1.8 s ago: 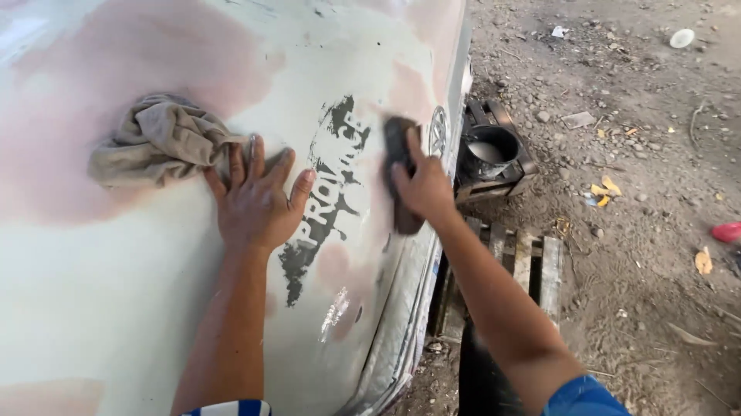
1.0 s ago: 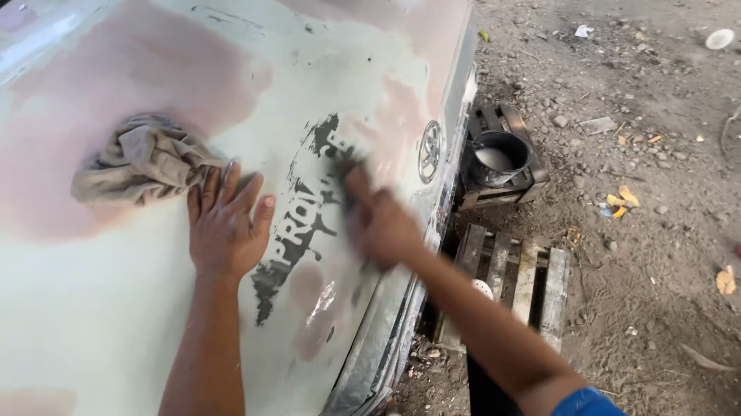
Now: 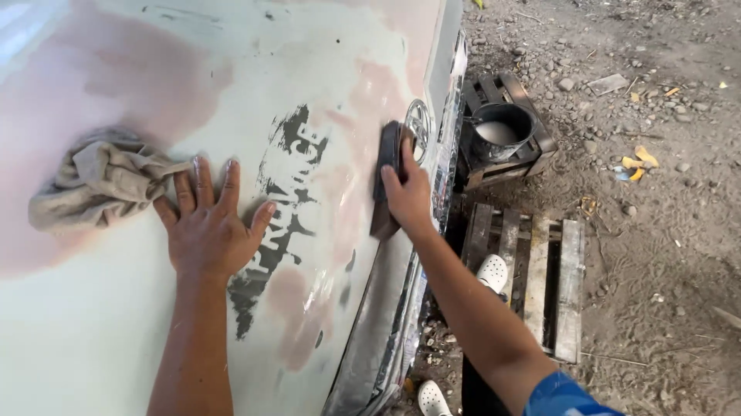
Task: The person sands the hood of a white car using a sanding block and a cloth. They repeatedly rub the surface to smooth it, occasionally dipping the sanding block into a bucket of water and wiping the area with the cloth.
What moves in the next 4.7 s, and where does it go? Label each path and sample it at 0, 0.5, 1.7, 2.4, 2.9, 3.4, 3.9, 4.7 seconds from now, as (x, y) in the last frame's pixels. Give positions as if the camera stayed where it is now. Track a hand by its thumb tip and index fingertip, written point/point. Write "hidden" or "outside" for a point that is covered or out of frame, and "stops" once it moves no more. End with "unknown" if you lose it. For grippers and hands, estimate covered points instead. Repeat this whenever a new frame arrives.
dark brown sanding block: (390, 179) (375, 221) (374, 208) (374, 177) (367, 206) (368, 210) (370, 198) (330, 180)
right hand: (381, 178)/(382, 165) (365, 216)/(378, 201) (372, 206)/(384, 181) (375, 180)/(397, 154) (368, 213)/(391, 182) (373, 214)/(393, 183) (371, 209)/(392, 180) (334, 206)/(343, 162)

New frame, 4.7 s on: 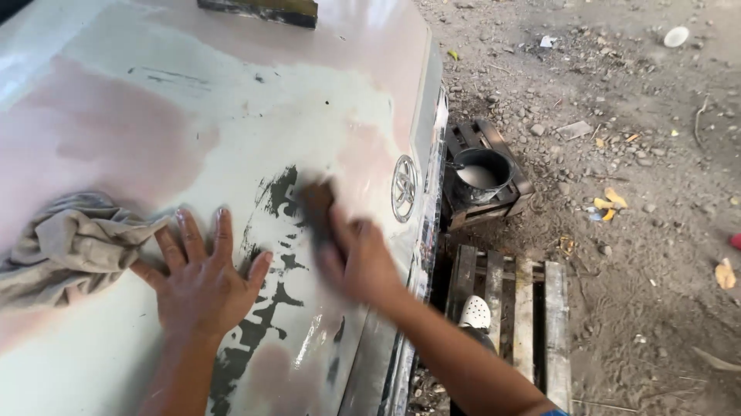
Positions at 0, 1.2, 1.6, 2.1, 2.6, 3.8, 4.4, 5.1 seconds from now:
dark brown sanding block: (324, 225) (377, 149) (364, 97) (342, 97) (305, 113) (334, 125) (357, 55) (356, 164)
left hand: (266, 249)/(221, 203) (263, 243)/(227, 201) (266, 243)/(232, 200) (255, 239)/(229, 196) (242, 234)/(222, 193) (236, 242)/(200, 231) (239, 249)/(201, 235) (237, 243)/(201, 229)
right hand: (328, 252)/(338, 207) (363, 143)/(386, 112) (368, 122)/(375, 91) (345, 120)/(347, 83) (326, 130)/(315, 88) (353, 138)/(333, 101) (355, 95)/(355, 83) (371, 168)/(357, 147)

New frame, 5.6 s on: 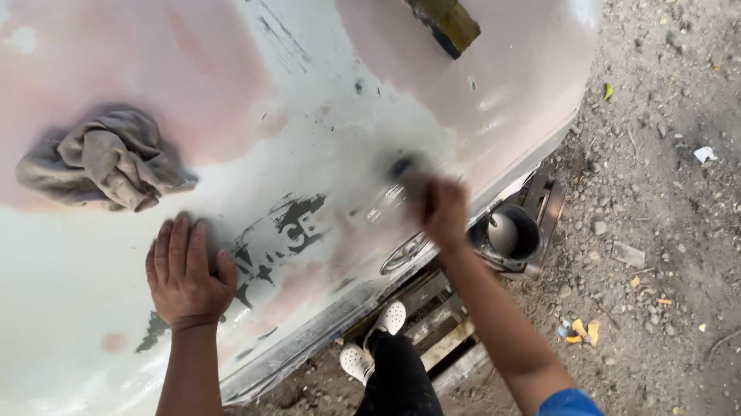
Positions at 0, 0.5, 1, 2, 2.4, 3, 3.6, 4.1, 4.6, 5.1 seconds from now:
dark brown sanding block: (415, 185) (435, 158) (449, 132) (381, 170) (447, 157) (353, 246) (371, 200) (343, 153) (306, 139) (379, 139)
left hand: (219, 248)/(202, 223) (219, 242)/(200, 218) (219, 242)/(198, 218) (203, 263)/(187, 244) (209, 275)/(158, 254) (209, 262)/(164, 255) (209, 263)/(160, 248) (212, 262)/(165, 247) (208, 265)/(157, 253) (185, 264)/(122, 269)
right hand: (416, 202)/(428, 182) (427, 171)/(442, 175) (419, 159)/(437, 140) (380, 188)/(391, 159) (433, 183)/(432, 167) (368, 246)/(350, 243) (383, 210)/(370, 175) (359, 171)/(342, 132) (326, 156)/(302, 116) (400, 184)/(378, 148)

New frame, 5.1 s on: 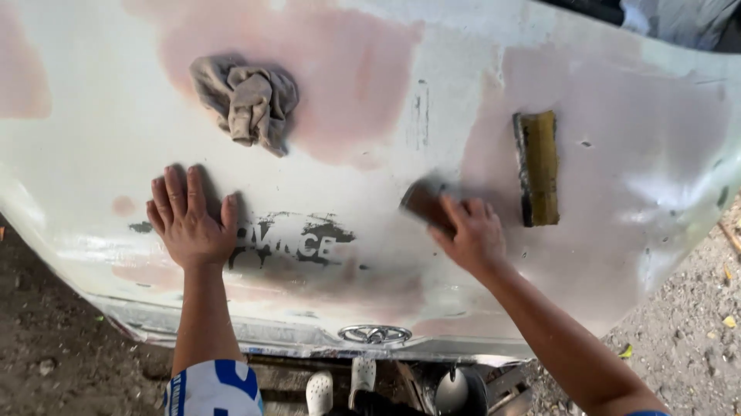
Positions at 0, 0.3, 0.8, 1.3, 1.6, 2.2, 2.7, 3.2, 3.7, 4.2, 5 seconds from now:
dark brown sanding block: (432, 209) (340, 286) (371, 261) (365, 259) (361, 268) (321, 241) (324, 213) (351, 232) (408, 240) (415, 250) (382, 241)
left hand: (231, 195)/(191, 168) (228, 204)/(187, 178) (234, 207)/(190, 189) (317, 255)/(282, 240) (312, 265)/(275, 241) (345, 246)/(299, 249) (335, 217)/(298, 220) (359, 240)/(325, 240) (416, 239)/(386, 250) (420, 248)/(388, 263) (387, 236)/(354, 256)
right hand: (423, 254)/(426, 215) (363, 275)/(345, 264) (381, 281)/(376, 243) (382, 294)/(373, 246) (388, 305)/(380, 256) (528, 210)/(530, 196) (458, 215)/(446, 203) (411, 158)/(399, 123) (411, 151)/(397, 115) (410, 145)/(405, 100) (411, 147)/(408, 104)

